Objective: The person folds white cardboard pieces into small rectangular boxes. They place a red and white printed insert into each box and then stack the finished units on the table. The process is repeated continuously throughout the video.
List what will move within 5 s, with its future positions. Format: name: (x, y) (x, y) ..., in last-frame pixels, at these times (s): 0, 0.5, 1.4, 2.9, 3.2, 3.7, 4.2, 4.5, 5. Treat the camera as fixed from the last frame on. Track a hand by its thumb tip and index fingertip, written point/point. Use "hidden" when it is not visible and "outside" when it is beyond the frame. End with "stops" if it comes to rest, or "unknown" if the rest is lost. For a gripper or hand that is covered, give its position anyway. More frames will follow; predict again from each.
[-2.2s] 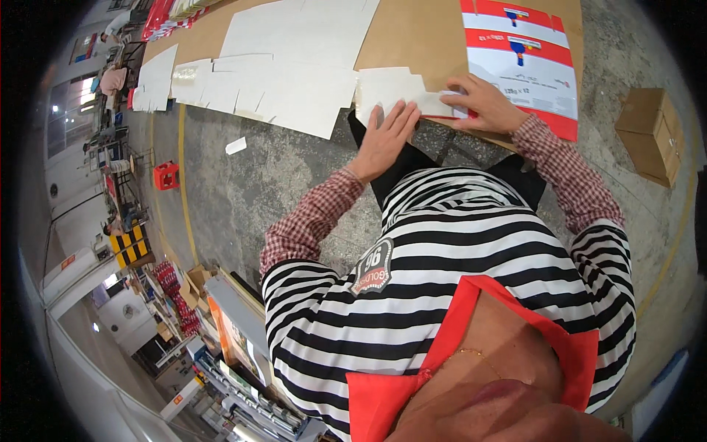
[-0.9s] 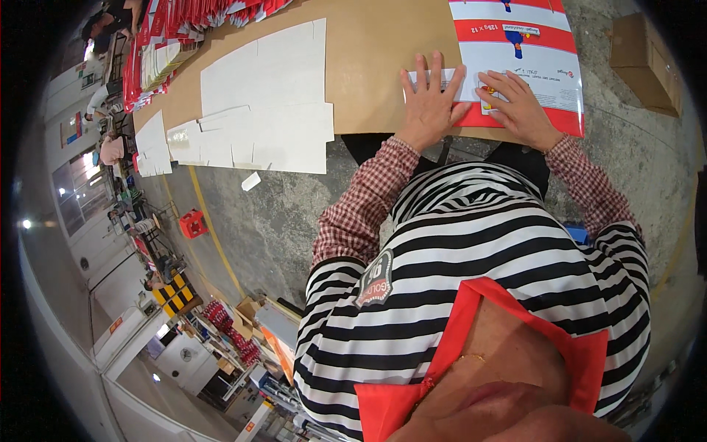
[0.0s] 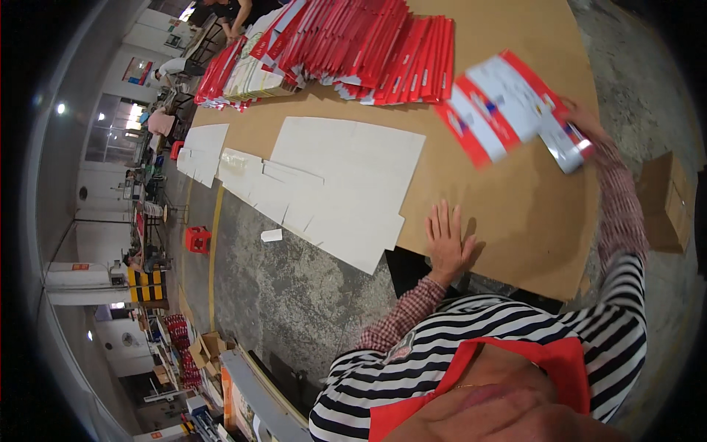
red and white cardboard box blank: (508, 108) (455, 61) stops
red and white cardboard box blank: (331, 190) (331, 190) (507, 221) (515, 215) (518, 202) (518, 214) (520, 227) (535, 231) (545, 231)
left hand: (467, 237)/(447, 210) (387, 254)/(372, 240) (522, 257)/(522, 247) (487, 259)/(493, 232) (485, 220)/(480, 212) (452, 255)/(463, 233) (426, 243)/(417, 238) (500, 272)/(498, 219) (506, 258)/(500, 210)
right hand: (549, 118)/(542, 99) (493, 96)/(493, 92) (592, 271)/(598, 254) (548, 238)/(534, 210) (534, 245)/(535, 213) (487, 246)/(479, 222) (491, 270)/(482, 247) (511, 270)/(502, 239) (520, 259)/(521, 229)

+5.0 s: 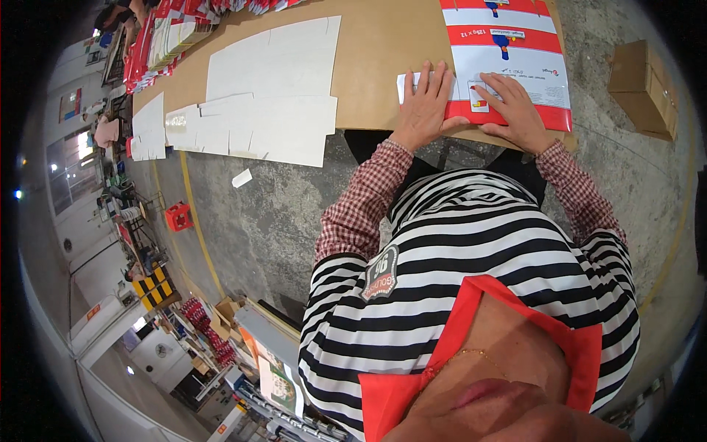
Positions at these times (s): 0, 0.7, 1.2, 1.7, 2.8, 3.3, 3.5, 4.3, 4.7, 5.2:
red and white cardboard box blank: (499, 72) (496, 5) outside outside outside outside outside hidden hidden hidden
red and white cardboard box blank: (263, 97) (263, 97) (263, 97) (266, 102) (434, 90) (441, 87) (450, 89) (476, 82) (482, 80) (483, 71)
left hand: (469, 121)/(448, 71) (488, 91)/(472, 55) (432, 74)/(404, 48) (325, 156)/(315, 141) (490, 142)/(496, 110) (490, 144)/(493, 109) (500, 157)/(506, 104) (448, 131)/(457, 93) (451, 143)/(461, 125) (417, 91)/(414, 81)
right hand: (486, 120)/(477, 86) (508, 82)/(520, 57) outside outside (512, 118)/(511, 90) (517, 118)/(516, 92) (599, 133)/(610, 117) (530, 88)/(525, 54) (523, 119)/(501, 91) (508, 119)/(505, 87)

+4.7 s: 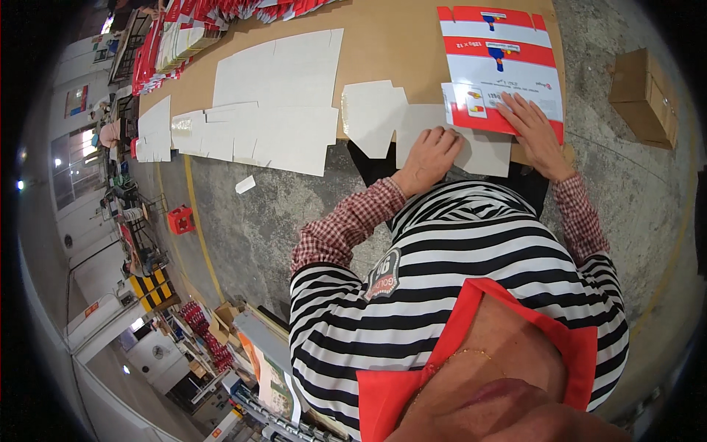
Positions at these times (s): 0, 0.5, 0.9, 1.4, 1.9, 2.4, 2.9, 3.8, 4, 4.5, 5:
red and white cardboard box blank: (481, 94) (483, 85) (483, 89) (486, 110) (508, 93) (509, 95) (525, 67) outside outside outside hidden
red and white cardboard box blank: (267, 108) (267, 108) (267, 108) (267, 108) (267, 108) (267, 108) (267, 108) (267, 108) (267, 108) (325, 111) (453, 111)
left hand: (451, 156)/(461, 137) (418, 104)/(415, 95) (407, 152)/(416, 126) (376, 142)/(366, 138) (467, 151)/(450, 87) (470, 125)/(457, 84) (456, 90)/(447, 61) (400, 114)/(382, 95) (350, 137)/(330, 125) (411, 163)/(415, 144) (477, 146)/(479, 132)
right hand: (521, 132)/(500, 104) (506, 132)/(503, 100) (440, 140)/(429, 110) (458, 164)/(445, 134) (489, 142)/(482, 95) (487, 133)/(481, 107) (576, 116)/(563, 105) outside outside (464, 120)/(445, 102) (568, 156)/(569, 136)

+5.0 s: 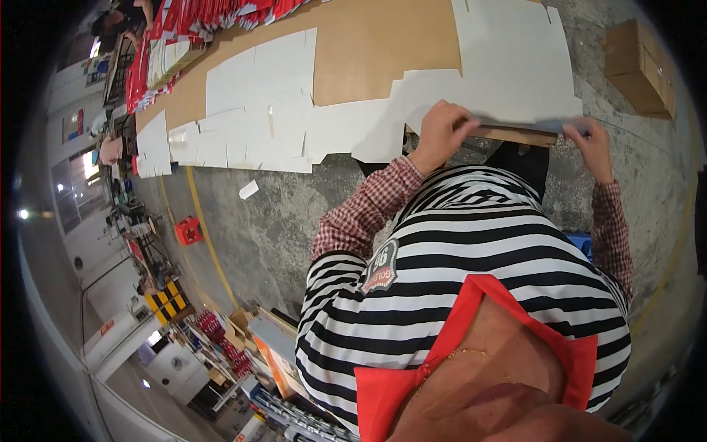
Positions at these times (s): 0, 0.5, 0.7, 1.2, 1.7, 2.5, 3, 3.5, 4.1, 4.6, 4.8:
red and white cardboard box blank: (442, 97) (448, 100) (449, 97) (505, 107) (489, 92) (470, 86) (485, 98) (498, 80) (503, 79) (505, 79) (508, 74)
left hand: (470, 130)/(471, 117) (441, 141)/(437, 113) (457, 123)/(450, 98) (514, 181)/(535, 124) (418, 100)/(416, 96) (396, 165)/(407, 138) (389, 124)/(371, 119) unknown
right hand: (566, 133)/(565, 113) (510, 131)/(504, 99) (507, 131)/(503, 98) (579, 117)/(589, 107) (528, 94)/(535, 53) (446, 140)/(428, 112) (454, 153)/(438, 126) (491, 129)/(476, 84) (485, 126)/(477, 79) (481, 117)/(476, 83) (502, 107)/(499, 76)

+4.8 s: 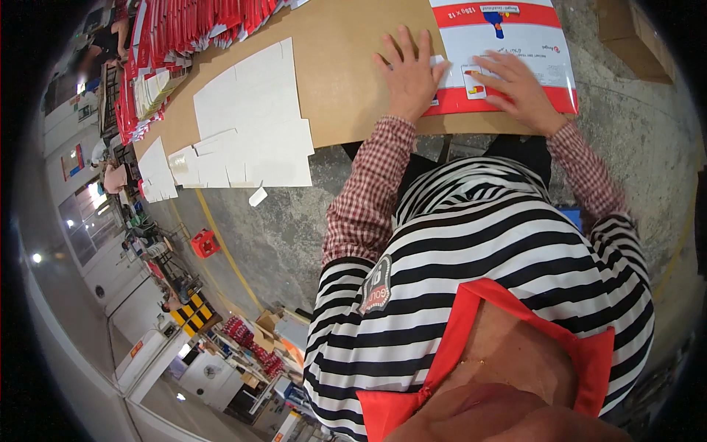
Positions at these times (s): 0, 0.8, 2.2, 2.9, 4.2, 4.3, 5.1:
red and white cardboard box blank: (497, 57) outside hidden hidden hidden hidden hidden
red and white cardboard box blank: (250, 126) (250, 126) (438, 100) (456, 93) (458, 70) (455, 67) (464, 86)
left hand: (447, 68)/(427, 37) (376, 104)/(343, 89) (474, 152)/(477, 106) (460, 127)/(467, 98) (420, 90)/(413, 85) (418, 88)/(410, 81) (373, 157)/(323, 153)
right hand: (496, 93)/(488, 61) outside (585, 114)/(576, 94) (522, 124)/(505, 88) (497, 89)/(490, 48) (490, 92)/(478, 55) (451, 140)/(426, 120)

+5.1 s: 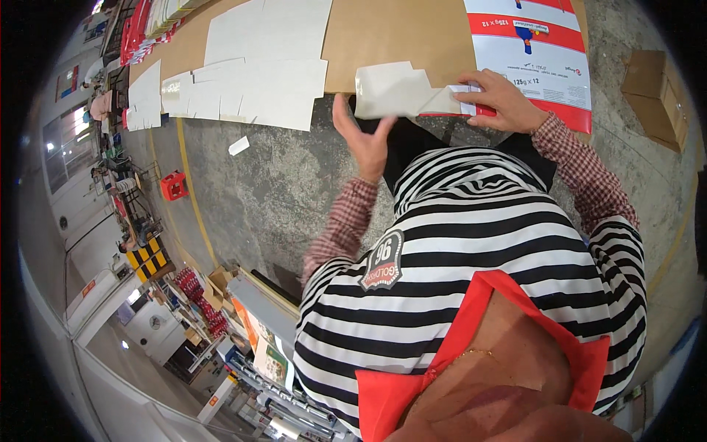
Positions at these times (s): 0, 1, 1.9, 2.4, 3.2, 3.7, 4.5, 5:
red and white cardboard box blank: (503, 75) (526, 66) outside outside outside hidden hidden hidden
red and white cardboard box blank: (260, 69) (260, 69) (260, 69) (260, 69) (333, 56) (464, 70) (469, 73) (516, 91)
left hand: (389, 115)/(340, 95) (484, 104)/(470, 49) (484, 65)/(465, 29) (434, 52)/(414, 27) (418, 103)/(418, 93) (485, 102)/(491, 88) (493, 120)/(508, 91) (529, 173)/(557, 120)
right hand: (474, 121)/(456, 94) (502, 111)/(496, 70) (523, 70)/(531, 46) unknown

